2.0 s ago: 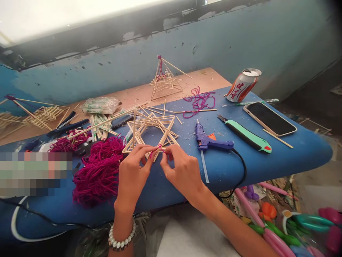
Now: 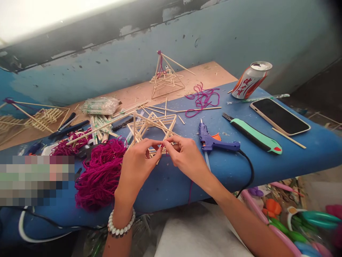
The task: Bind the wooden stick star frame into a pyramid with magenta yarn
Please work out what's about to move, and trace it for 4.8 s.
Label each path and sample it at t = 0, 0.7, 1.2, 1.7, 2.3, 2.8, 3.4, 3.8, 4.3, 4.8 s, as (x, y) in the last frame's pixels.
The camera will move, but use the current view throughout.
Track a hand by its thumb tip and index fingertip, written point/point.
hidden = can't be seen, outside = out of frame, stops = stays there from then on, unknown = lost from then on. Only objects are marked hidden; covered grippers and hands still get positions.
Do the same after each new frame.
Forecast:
magenta yarn strand: (161, 146) (164, 143) (164, 146) (164, 147) (168, 151) (180, 157) (185, 162) (185, 163) (184, 162) (182, 165)
right hand: (164, 142)/(161, 148) (165, 146)/(163, 146) (167, 147)/(165, 147) (166, 148)/(166, 149) (175, 148)/(170, 152) (167, 143)/(163, 146) (169, 146)/(165, 147) (170, 141)/(164, 139) (166, 141)/(164, 140) (165, 141)/(164, 139)

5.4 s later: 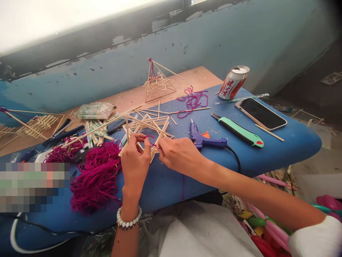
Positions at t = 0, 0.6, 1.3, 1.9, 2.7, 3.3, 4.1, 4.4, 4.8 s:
magenta yarn strand: (154, 145) (159, 150) (160, 152) (159, 154) (159, 148) (168, 158) (158, 149) stops
left hand: (148, 140)/(146, 140) (147, 138)/(147, 138) (149, 137)/(149, 138) (152, 140)/(151, 141) (154, 142)/(154, 143) (154, 142)/(155, 143) (152, 142)/(155, 140) (147, 147)/(151, 145) (151, 143)/(148, 140)
right hand: (161, 149)/(162, 149) (169, 159)/(171, 161) (171, 164)/(171, 168) (164, 164)/(167, 167) (165, 148)/(167, 150) (161, 145)/(160, 148) (161, 146)/(163, 151) (161, 157)/(160, 157) (162, 158)/(161, 160)

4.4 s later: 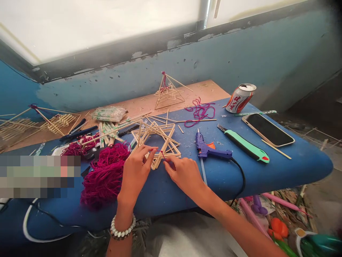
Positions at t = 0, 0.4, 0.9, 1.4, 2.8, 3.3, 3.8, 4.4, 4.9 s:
magenta yarn strand: (163, 156) (164, 157) (165, 156) (165, 155) (179, 170) (177, 167) (173, 164) (170, 160) (170, 161)
left hand: (156, 151)/(159, 149) (159, 148)/(156, 144) (161, 148)/(161, 146) (163, 148)/(161, 148) (163, 148)/(164, 148) (162, 156)/(164, 148) stops
right hand: (167, 162)/(166, 162) (168, 164)/(167, 165) (169, 163)/(170, 166) (170, 164)/(170, 165) (168, 149)/(168, 149) (170, 151)/(170, 153) (171, 154)/(171, 156) (173, 154)/(175, 156) (172, 157)/(173, 160)

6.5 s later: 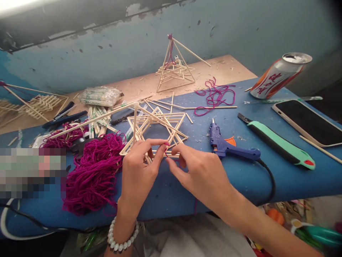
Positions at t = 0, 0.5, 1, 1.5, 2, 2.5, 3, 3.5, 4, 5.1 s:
magenta yarn strand: (167, 148) (165, 147) (174, 169) (175, 169) (172, 167) (169, 166) (172, 167) (172, 169) (174, 172) (175, 169)
left hand: (164, 146)/(167, 143) (162, 149)/(164, 147) (164, 150)/(164, 141) (164, 148)/(160, 136) (163, 147)/(160, 138) (162, 149)/(160, 138) (162, 149)/(156, 137) (163, 147)/(154, 137) (163, 150)/(155, 137) (163, 151)/(164, 141)
right hand: (172, 154)/(173, 155) (170, 153)/(167, 154) (168, 146)/(166, 148) (175, 148)/(172, 150) (168, 147)/(172, 149) (166, 146)/(161, 143) (169, 147)/(167, 149) (175, 147)/(170, 148) (175, 147)/(171, 149) (169, 151)/(169, 152)

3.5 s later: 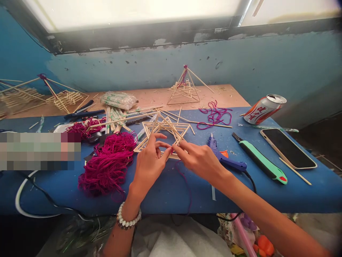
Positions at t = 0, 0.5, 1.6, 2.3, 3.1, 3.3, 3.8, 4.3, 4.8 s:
magenta yarn strand: (177, 166) (178, 169) (179, 168) (180, 165) (182, 167) (184, 167) (176, 152) (177, 155) (178, 156)
left hand: (171, 148)/(165, 140) (171, 150)/(167, 139) (171, 151)/(172, 144) (170, 151)/(169, 150) (173, 149)/(174, 148) (172, 148)/(171, 148) (169, 145)/(168, 145) (168, 144)/(167, 143) (169, 144)/(169, 142)
right hand: (181, 149)/(177, 150) (181, 149)/(177, 151) (176, 152)/(175, 153) (177, 152)/(175, 153) (178, 150)/(175, 153) (181, 150)/(175, 152) (194, 168)/(184, 168) (196, 171)/(188, 174) (198, 171)/(187, 171)

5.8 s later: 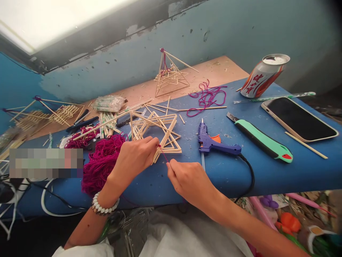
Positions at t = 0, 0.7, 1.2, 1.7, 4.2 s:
magenta yarn strand: (164, 156) (159, 157) (163, 148) (163, 149) hidden
left hand: (157, 146)/(155, 149) (157, 146)/(156, 147) (158, 146)/(157, 149) (158, 145)/(156, 150) outside/(120, 187)
right hand: (169, 166)/(173, 175) (160, 168)/(156, 169) (168, 152)/(171, 160) (167, 157)/(167, 162) unknown

